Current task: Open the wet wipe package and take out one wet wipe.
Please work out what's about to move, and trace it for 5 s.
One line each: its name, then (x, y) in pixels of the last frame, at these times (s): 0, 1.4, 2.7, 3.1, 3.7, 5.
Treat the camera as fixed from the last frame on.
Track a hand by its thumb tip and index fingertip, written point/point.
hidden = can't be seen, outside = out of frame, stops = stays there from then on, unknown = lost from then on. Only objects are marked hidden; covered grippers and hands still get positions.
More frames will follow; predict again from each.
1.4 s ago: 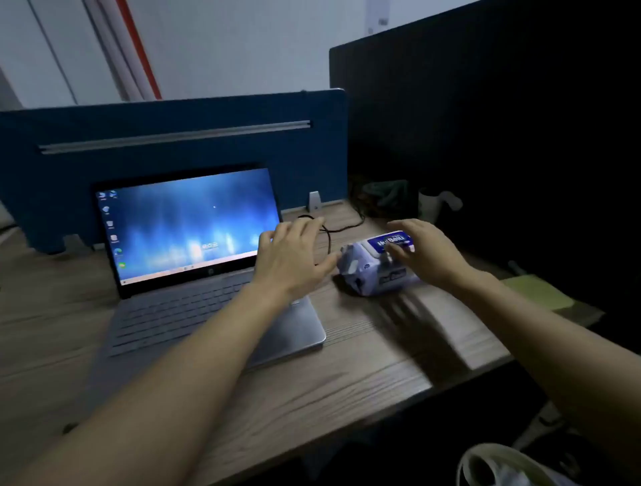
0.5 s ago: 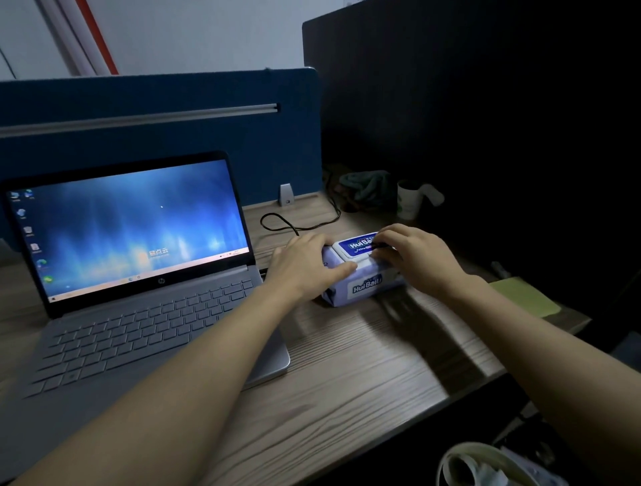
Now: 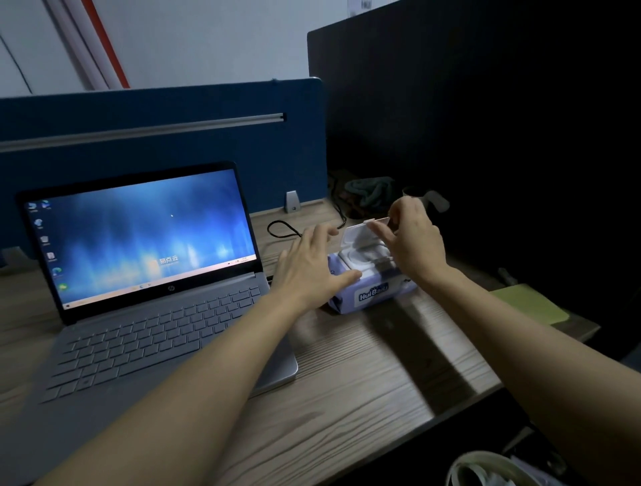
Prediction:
white wet wipe: hidden hidden hidden hidden (369, 232) (302, 244)
left hand: (361, 271)/(336, 232) (352, 267)/(337, 239) (349, 268)/(337, 242) (349, 269)/(337, 242) (352, 270)/(338, 242) (302, 221)/(297, 211)
right hand: (370, 221)/(391, 220) (368, 251)/(368, 250) (374, 239)/(381, 241) (372, 250)/(373, 248) (377, 200)/(380, 205) (326, 226)/(326, 232)

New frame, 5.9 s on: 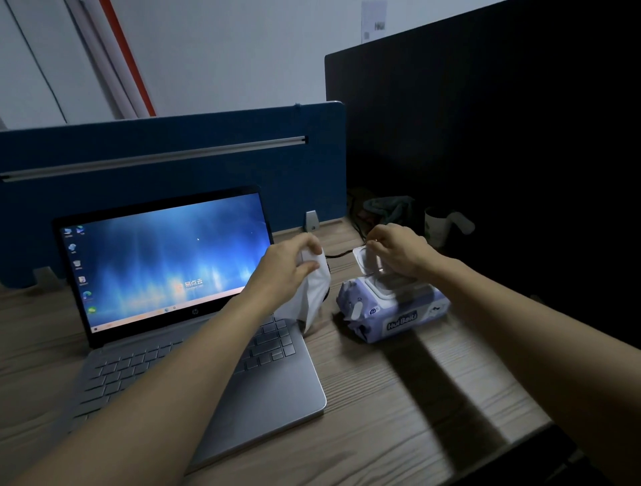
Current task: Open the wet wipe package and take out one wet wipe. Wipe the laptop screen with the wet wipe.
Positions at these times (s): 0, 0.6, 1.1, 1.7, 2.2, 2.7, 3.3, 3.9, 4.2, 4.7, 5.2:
purple wet wipe package with flip lid: (393, 305) (389, 300) (388, 296) (387, 292) (405, 287) stops
white wet wipe: (309, 288) (316, 300) (324, 314) (318, 319) (250, 311) (168, 326) (128, 319) (104, 251) (101, 245) (97, 249) (95, 238)
left hand: (317, 264)/(319, 255) (326, 275)/(331, 257) (330, 289)/(335, 269) (323, 295)/(327, 274) (250, 281)/(254, 255) (130, 303)/(117, 280) (93, 302)/(85, 310) (68, 246)/(57, 256) (66, 238)/(56, 248) (63, 237)/(55, 249) (53, 249)/(49, 248)
right hand: (368, 242)/(367, 244) (398, 264)/(394, 267) (398, 283)/(394, 275) (395, 282)/(394, 278) (267, 296)/(268, 277) (180, 300)/(187, 311) (148, 297)/(150, 301) (135, 223)/(117, 220) (141, 234)/(125, 226) (127, 260)/(86, 246) (90, 272)/(97, 233)

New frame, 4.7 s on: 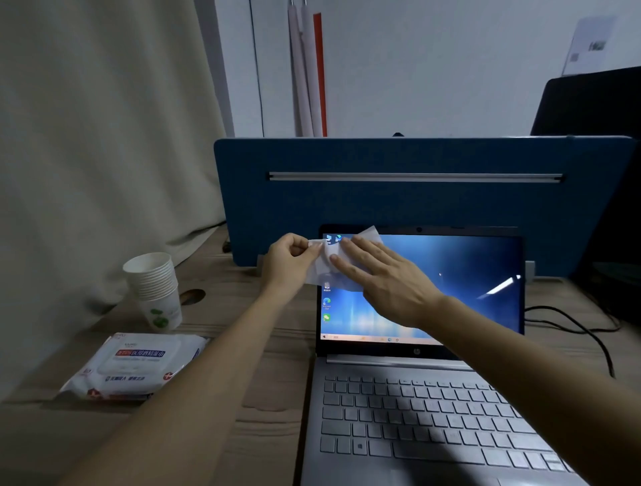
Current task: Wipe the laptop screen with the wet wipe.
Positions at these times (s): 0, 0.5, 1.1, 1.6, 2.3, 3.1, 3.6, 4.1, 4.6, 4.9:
white wet wipe: (345, 260) (346, 249) (342, 243) (345, 242) (361, 244) (356, 255) (380, 271) (369, 268) (368, 271) (362, 289)
left hand: (318, 241)/(311, 250) (309, 250)/(308, 249) (292, 252)/(305, 255) (284, 246)/(308, 252) (316, 245)/(327, 238) (297, 244)/(322, 250) (293, 243)/(317, 251) (293, 242)/(317, 250) (292, 243)/(316, 252) (291, 256)/(317, 266)
right hand: (370, 278)/(338, 254) (340, 282)/(344, 243) (330, 277)/(333, 237) (332, 278)/(336, 237) (337, 286)/(333, 242) (326, 292)/(328, 249) (345, 304)/(355, 263) (342, 310)/(340, 266) (342, 312)/(334, 273) (337, 337)/(328, 295)

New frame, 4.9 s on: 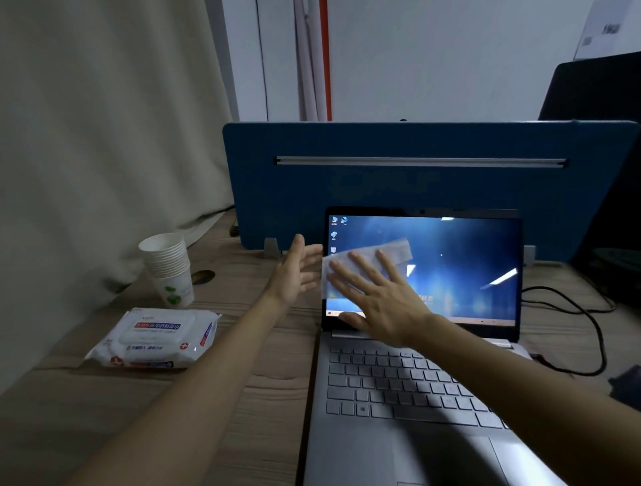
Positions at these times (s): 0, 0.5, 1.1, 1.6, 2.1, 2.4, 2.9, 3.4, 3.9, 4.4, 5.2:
white wet wipe: (367, 269) (368, 289) (372, 282) (377, 275) (387, 263) (378, 302) (382, 298) (389, 290) (393, 268) (399, 254) (406, 251)
left hand: (299, 236)/(323, 247) (300, 246)/(326, 252) (301, 249)/(325, 253) (304, 250)/(327, 252) (305, 249)/(325, 252) (307, 248)/(326, 250) (308, 243)/(326, 244) (309, 245)/(324, 245) (311, 244)/(327, 244) (319, 246)/(329, 244) (330, 257)/(331, 246)
right hand: (342, 313)/(334, 274) (348, 334)/(337, 297) (353, 323)/(341, 291) (354, 311)/(344, 279) (366, 298)/(354, 267) (363, 347)/(348, 317) (367, 342)/(353, 310) (369, 330)/(358, 298) (368, 302)/(358, 271) (372, 287)/(365, 256) (383, 286)/(372, 254)

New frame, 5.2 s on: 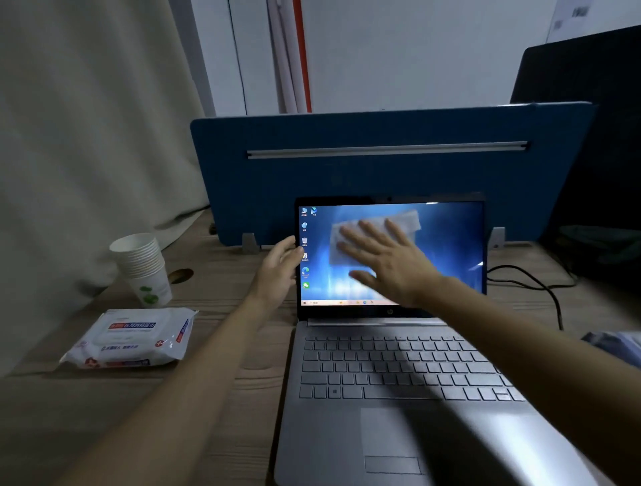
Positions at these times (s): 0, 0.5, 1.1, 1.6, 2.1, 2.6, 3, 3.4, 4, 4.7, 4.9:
white wet wipe: (375, 238) (383, 238) (383, 232) (382, 232) (376, 227) (380, 227) (371, 260) (373, 252) (381, 257) (394, 278) (408, 238)
left hand: (300, 248)/(302, 237) (301, 256)/(291, 231) (306, 286)/(297, 245) (310, 303)/(294, 245) (314, 305)/(294, 244) (321, 310)/(293, 245) stops
right hand: (353, 273)/(343, 242) (360, 270)/(351, 240) (358, 259)/(352, 230) (357, 259)/(352, 231) (352, 258)/(346, 226) (357, 260)/(349, 228) (355, 295)/(342, 264) (353, 288)/(343, 254) (360, 292)/(350, 259) (381, 314)/(366, 284) (386, 269)/(375, 239)

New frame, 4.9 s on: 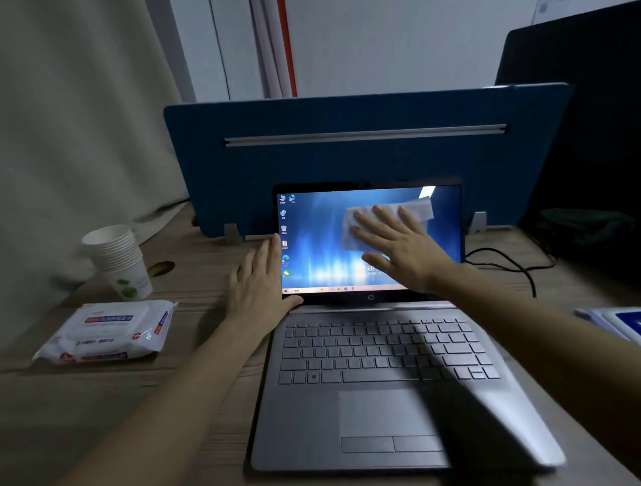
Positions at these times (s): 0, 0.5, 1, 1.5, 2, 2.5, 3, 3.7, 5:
white wet wipe: (387, 223) (386, 250) (391, 254) (404, 251) (400, 269) (400, 271) (398, 260) (405, 241) (431, 204)
left hand: (305, 297)/(273, 234) (304, 297)/(273, 235) (305, 296)/(273, 235) (305, 296)/(274, 236) (305, 297)/(277, 237) (304, 299)/(282, 232) (305, 299)/(289, 231) stops
right hand: (365, 254)/(355, 225) (371, 283)/(356, 257) (373, 282)/(359, 256) (386, 278)/(372, 254) (388, 298)/(372, 273) (389, 302)/(372, 276) (380, 294)/(367, 263) (390, 275)/(375, 243) (407, 229)/(400, 199)

